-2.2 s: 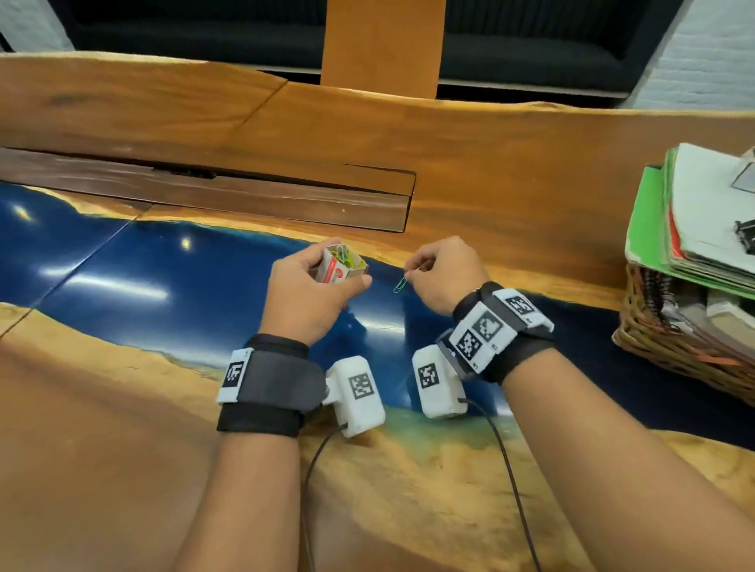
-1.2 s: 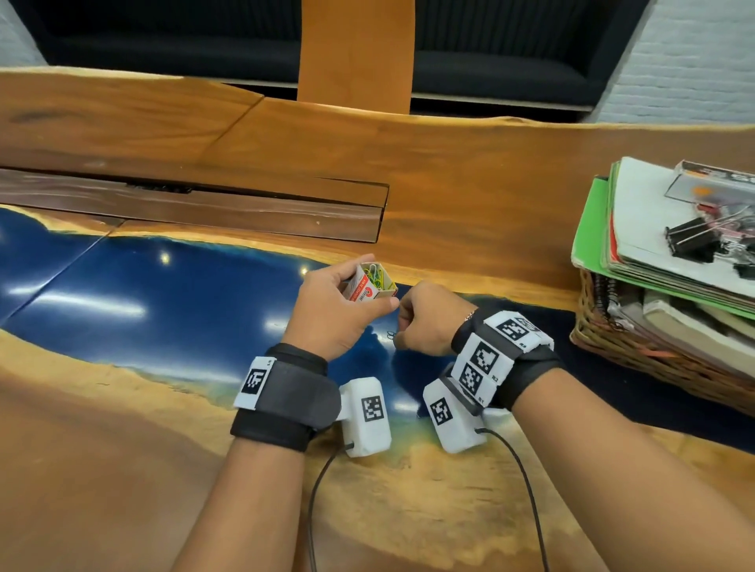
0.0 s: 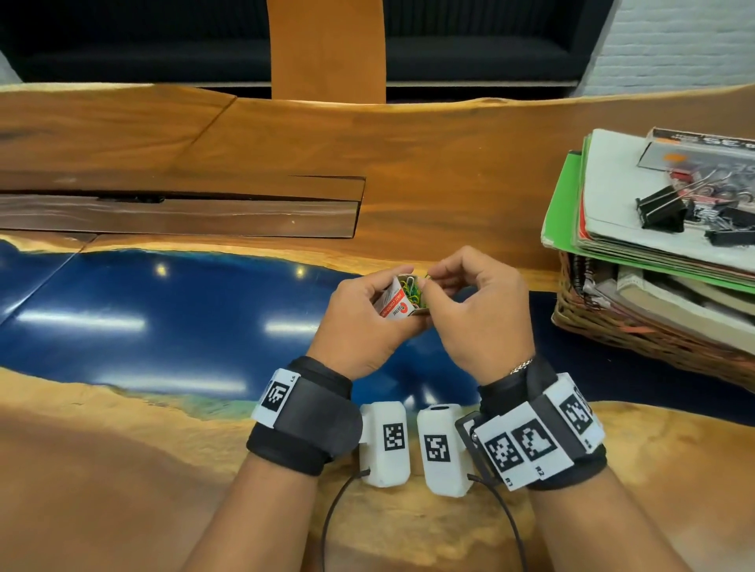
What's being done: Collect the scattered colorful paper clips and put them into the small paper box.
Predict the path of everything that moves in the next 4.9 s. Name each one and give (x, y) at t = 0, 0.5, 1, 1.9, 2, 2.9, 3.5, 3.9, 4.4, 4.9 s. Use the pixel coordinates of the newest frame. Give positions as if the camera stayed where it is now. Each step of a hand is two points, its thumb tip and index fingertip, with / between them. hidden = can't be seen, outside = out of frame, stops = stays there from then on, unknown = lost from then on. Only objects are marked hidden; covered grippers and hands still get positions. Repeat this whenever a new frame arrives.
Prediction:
small red and white paper clip box: (401, 297) (390, 292) (406, 299) (407, 297) (410, 299) (408, 303) (410, 316) (402, 320) stops
left hand: (434, 316)/(417, 268) (417, 305)/(408, 261) (422, 328)/(409, 276) (406, 305)/(388, 275) (403, 309)/(390, 289) (402, 313)/(377, 284) (400, 316)/(377, 296) (395, 314)/(366, 296) (397, 313)/(398, 293) (396, 315)/(391, 301)
right hand: (426, 280)/(431, 283) (403, 279)/(400, 284) (409, 306)/(416, 293) (423, 291)/(445, 283) (426, 291)/(442, 297) (433, 291)/(440, 279) (420, 289)/(438, 289) (414, 306)/(408, 293) (415, 304)/(409, 294) (410, 294)/(405, 293)

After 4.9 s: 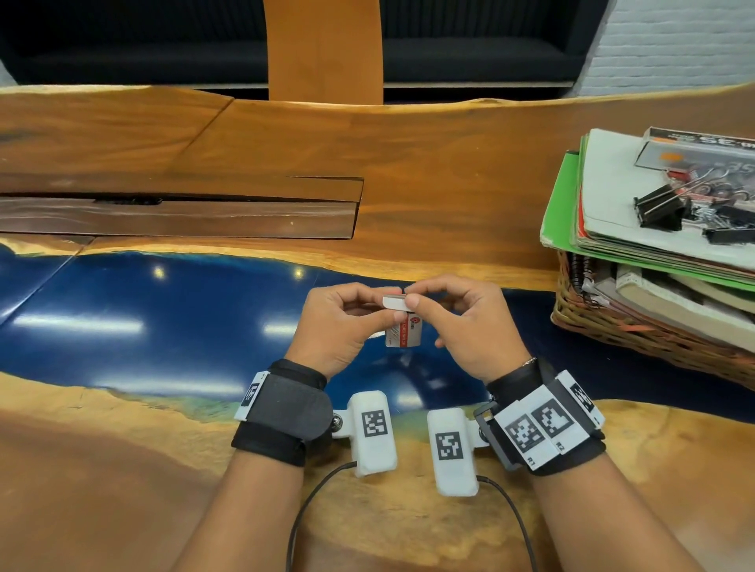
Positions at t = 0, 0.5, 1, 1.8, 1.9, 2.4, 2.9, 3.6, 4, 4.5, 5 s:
small red and white paper clip box: (403, 324) (402, 324) (401, 322) (400, 321) (401, 323) (444, 300) outside outside (702, 87) (636, 142) (640, 153)
left hand: (397, 315)/(392, 302) (393, 312)/(385, 293) (389, 314)/(392, 296) (390, 322)/(396, 307) (390, 316)/(394, 301) (438, 265)/(437, 249) outside outside (703, 81)/(689, 71) (644, 164)/(636, 166) (628, 157)/(615, 148)
right hand: (411, 294)/(406, 294) (413, 305)/(402, 293) (417, 312)/(402, 306) (411, 320)/(401, 309) (412, 327)/(401, 300) (446, 330)/(446, 250) outside outside (676, 122)/(705, 87) (638, 161)/(658, 154) (653, 148)/(664, 156)

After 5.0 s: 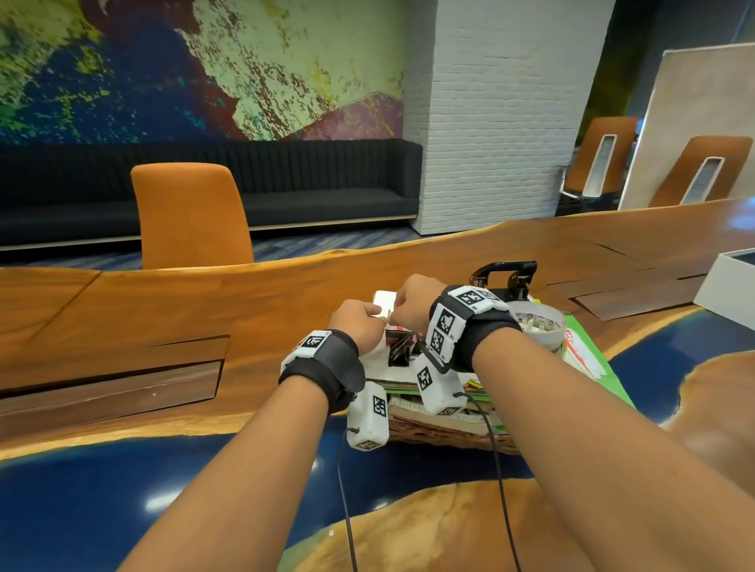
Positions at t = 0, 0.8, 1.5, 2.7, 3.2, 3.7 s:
small red and white paper clip box: (392, 314) (399, 323) (399, 323) (365, 338) (201, 366) (138, 453)
wicker basket piled with folders and stationery: (470, 383) (470, 383) (460, 371) (439, 383) (315, 405) (268, 475)
left hand: (383, 319)/(381, 310) (387, 311)/(375, 309) (401, 294)/(370, 327) (363, 340)/(351, 341) (186, 351)/(192, 377) (112, 455)/(123, 469)
right hand: (385, 319)/(397, 319) (435, 253)/(443, 266) (556, 328)/(574, 360) (529, 350)/(525, 358) (407, 368)/(409, 364) (364, 432)/(368, 429)

